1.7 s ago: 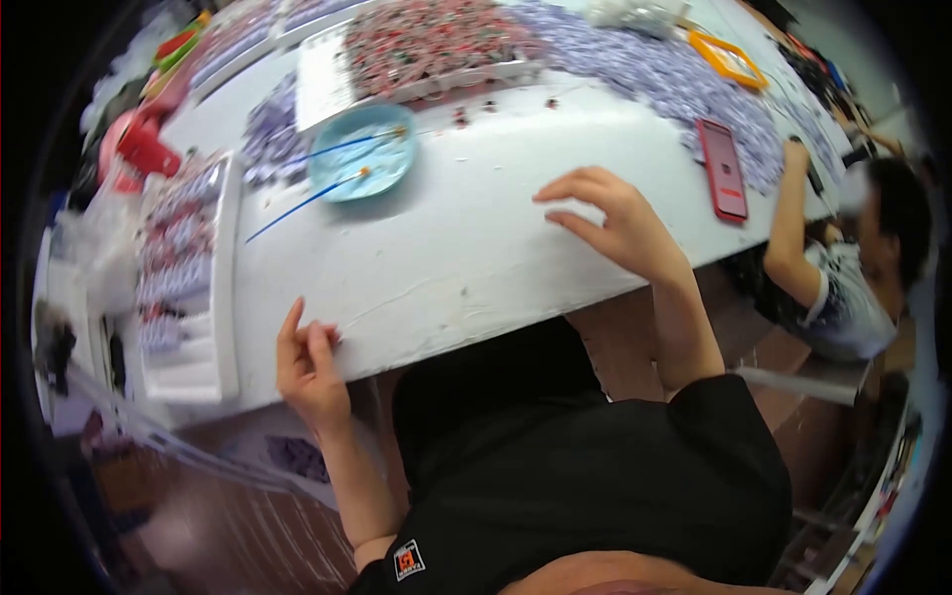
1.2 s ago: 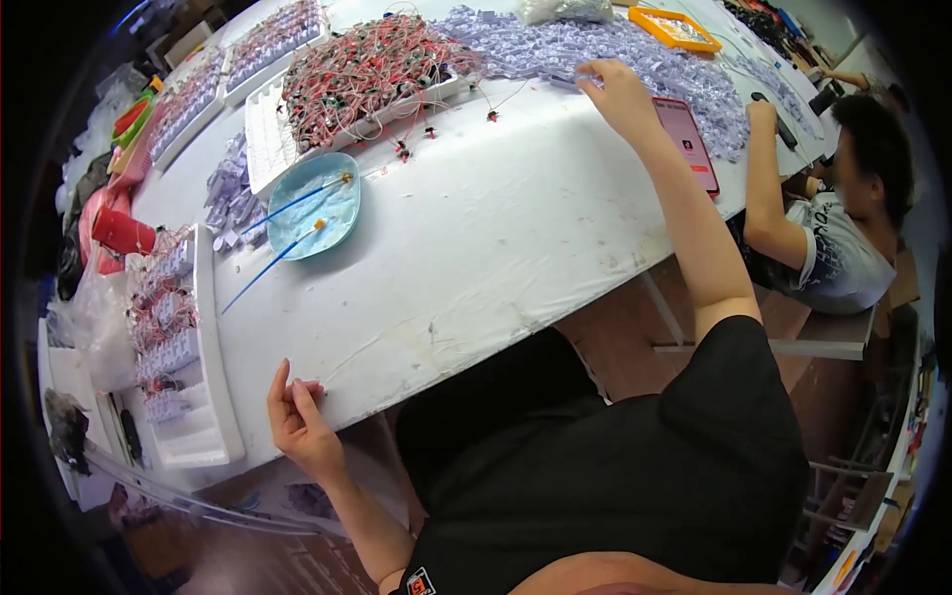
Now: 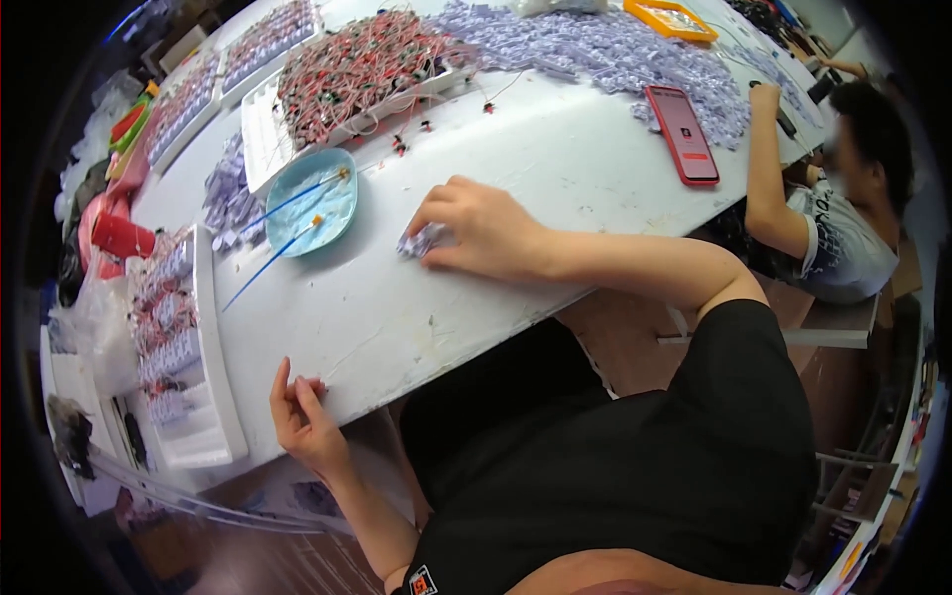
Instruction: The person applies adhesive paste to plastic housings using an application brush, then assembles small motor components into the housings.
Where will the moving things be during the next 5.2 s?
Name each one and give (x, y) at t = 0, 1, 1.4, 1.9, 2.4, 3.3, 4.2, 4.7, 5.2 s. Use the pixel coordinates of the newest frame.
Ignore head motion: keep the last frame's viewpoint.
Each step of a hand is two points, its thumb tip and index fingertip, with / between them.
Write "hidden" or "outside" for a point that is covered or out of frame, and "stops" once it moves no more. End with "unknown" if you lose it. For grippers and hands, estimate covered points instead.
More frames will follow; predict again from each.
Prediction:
lavender plastic housing: (421, 241) (415, 243) (415, 243) (412, 255) (424, 207) (442, 191) (458, 195) stops
lavender plastic housing: hidden (585, 71) (508, 203) (508, 235) (479, 268) (478, 262) (468, 247) (476, 242) (476, 242)
left hand: (299, 381)/(282, 358) (306, 383)/(291, 361) (306, 373)/(290, 350) (400, 276)/(409, 235) (413, 225)/(416, 189) (439, 210)/(445, 155) (395, 211)/(389, 169) (389, 210)/(382, 168) (367, 323)/(349, 273)
right hand: (431, 261)/(420, 236) (571, 73)/(578, 69) (530, 211)/(536, 202) (509, 261)/(486, 229) (482, 297)/(457, 259) (465, 283)/(456, 244) (456, 271)/(450, 241) (445, 278)/(453, 225) (434, 268)/(449, 208)

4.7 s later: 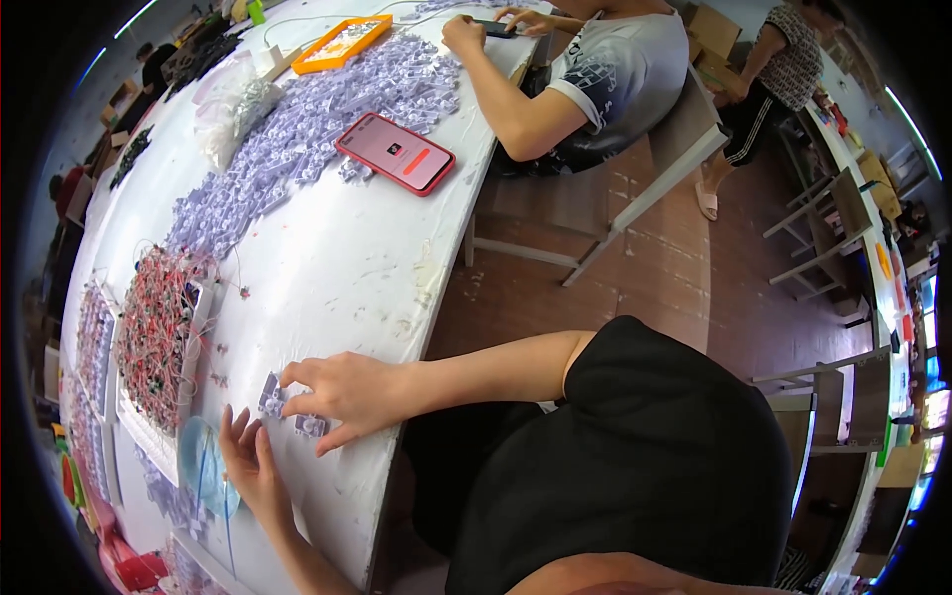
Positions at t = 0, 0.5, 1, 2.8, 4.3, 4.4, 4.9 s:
left hand: (256, 430)/(227, 405) (317, 515)/(276, 493) (332, 544)/(298, 530) (121, 374)/(121, 369) (122, 388)/(121, 372) (126, 376)/(125, 359) (127, 395)/(124, 384)
right hand: (324, 450)/(294, 410) (312, 450)/(282, 399) (314, 449)/(278, 396) (245, 352)/(247, 336) (226, 374)/(232, 359) (226, 374)/(237, 360) (239, 368)/(244, 356)

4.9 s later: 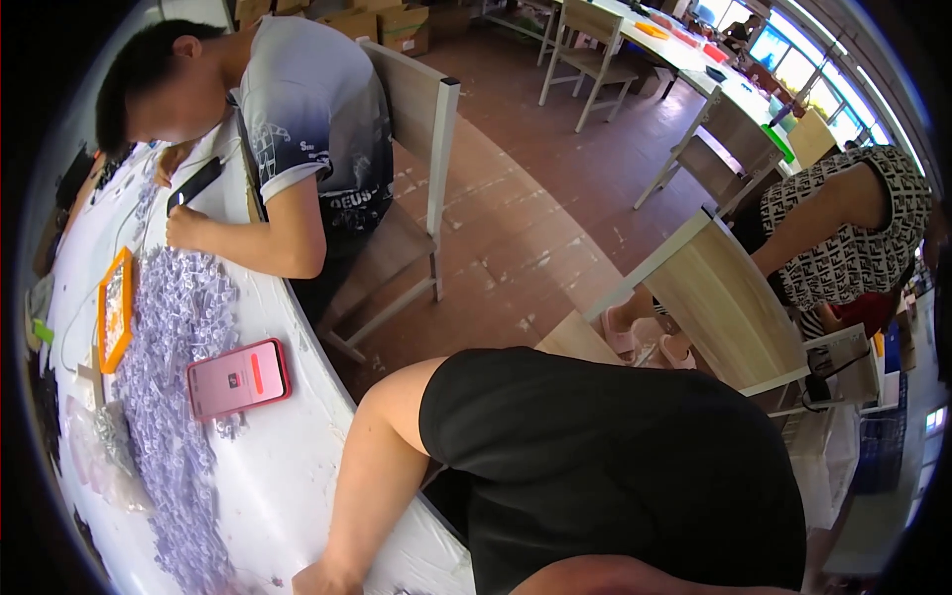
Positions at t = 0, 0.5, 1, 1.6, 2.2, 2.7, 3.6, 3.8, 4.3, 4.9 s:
right hand: outside outside outside outside outside outside outside (316, 577)/(308, 573) (357, 552)/(345, 570) (418, 576)/outside

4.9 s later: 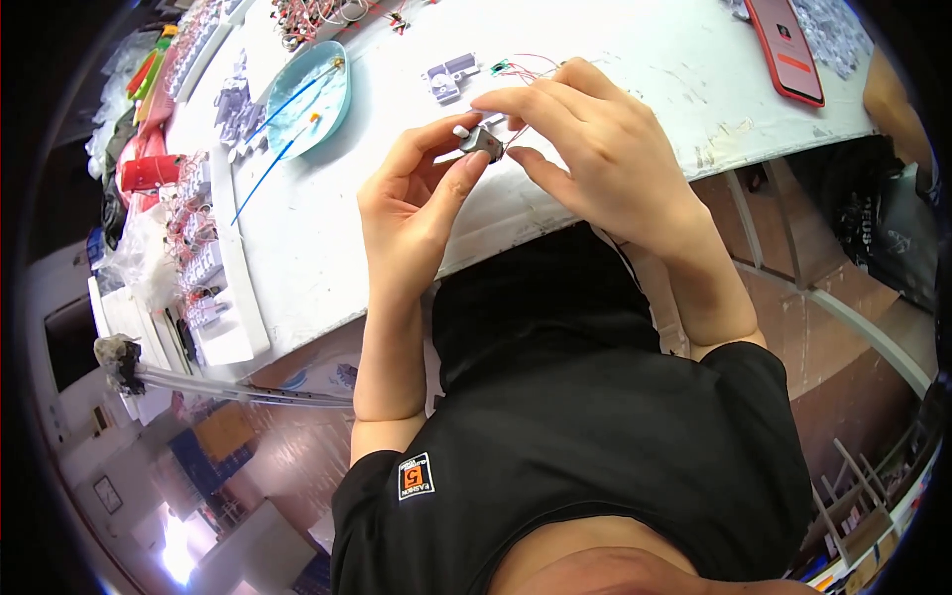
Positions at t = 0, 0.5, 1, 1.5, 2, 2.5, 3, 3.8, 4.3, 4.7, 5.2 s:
small motor with wires and speaker: (482, 144) (475, 149) (469, 162) (468, 165) (473, 160) (444, 54) (454, 61) stops
left hand: (483, 159)/(472, 115) (484, 173)/(459, 135) (469, 184)/(458, 155) (472, 190)/(451, 150) (475, 183)/(462, 143) (450, 104)/(430, 44) (453, 102)/(435, 41) (348, 60)/(321, 17) (246, 30)/(247, 24) outside outside
right hand: (530, 144)/(490, 105) (500, 151)/(509, 127) (492, 168)/(480, 135) (508, 159)/(488, 140) (500, 163)/(483, 138) (468, 58)/(460, 40) (484, 66)/(468, 51) outside (614, 185)/(606, 158) (640, 158)/(630, 122) (653, 191)/(640, 151)

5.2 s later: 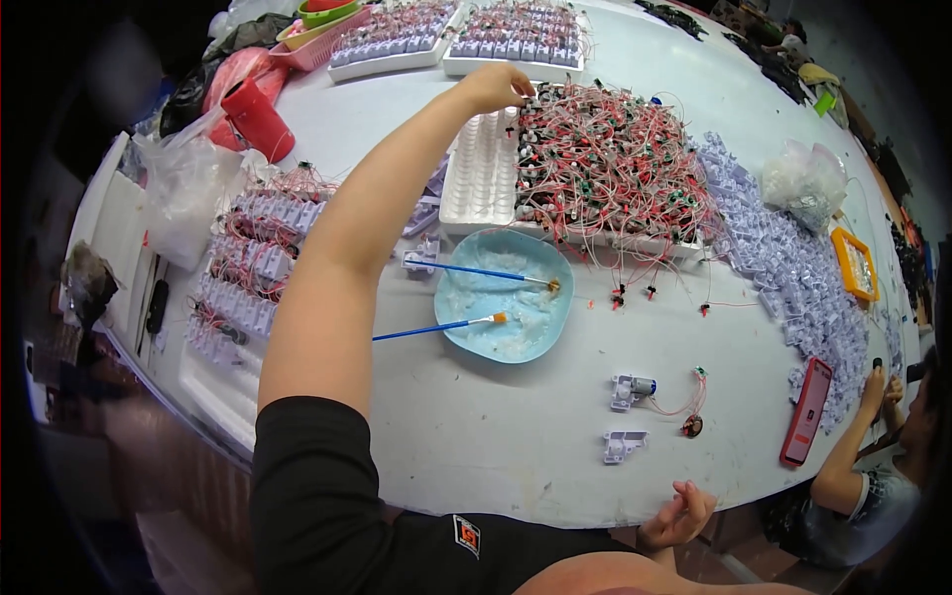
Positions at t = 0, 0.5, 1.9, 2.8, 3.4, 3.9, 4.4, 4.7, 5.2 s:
small motor with wires and speaker: hidden hidden (505, 84) (498, 102) (517, 100) (490, 94) (446, 113) (672, 368) (639, 457)
left hand: (520, 104)/(529, 92) (519, 106)/(523, 97) (506, 70)/(501, 70) (513, 94)/(510, 95) (518, 98)/(519, 94) (478, 73)/(479, 67) (441, 89)/(433, 87) (669, 321)/(673, 296) (656, 469)/(666, 447)
right hand: (675, 502)/(688, 482) (674, 507)/(687, 488) (670, 512)/(685, 492) (672, 507)/(683, 489) (671, 510)/(682, 491) (671, 509)/(679, 492) (676, 484)/(686, 475) (730, 456)/(755, 421) (683, 460)/(696, 429)

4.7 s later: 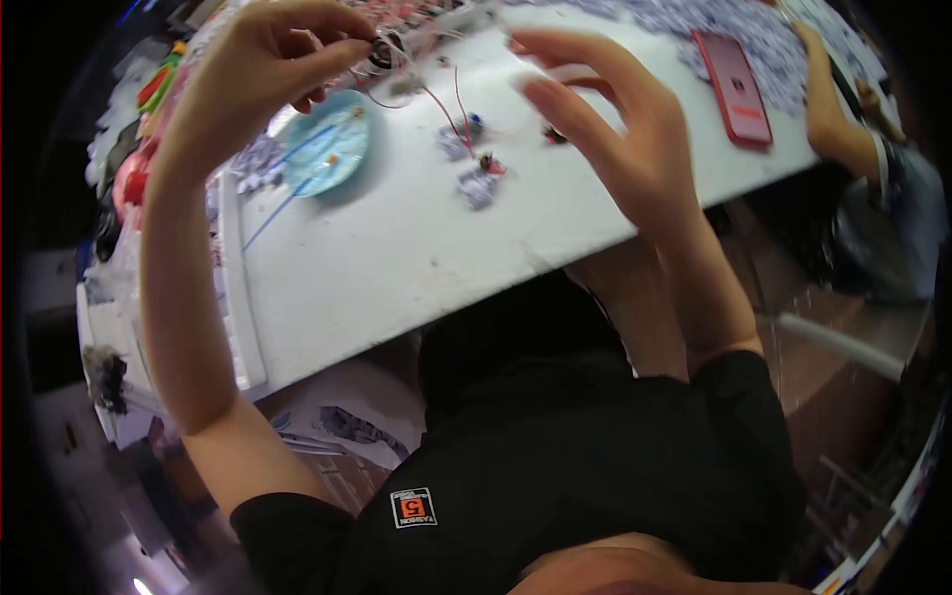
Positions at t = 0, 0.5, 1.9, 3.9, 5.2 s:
small motor with wires and speaker: (402, 83) (503, 194) (476, 185) (484, 194) (529, 138)
left hand: (324, 58)/(335, 44) (523, 193)/(520, 167) (462, 194)/(454, 170) (459, 225)/(460, 210) (464, 213)/(454, 174)
right hand: (520, 101)/(508, 48) (564, 175)/(558, 138) (501, 184)/(502, 178) (506, 186)/(493, 163) (541, 151)/(536, 121)

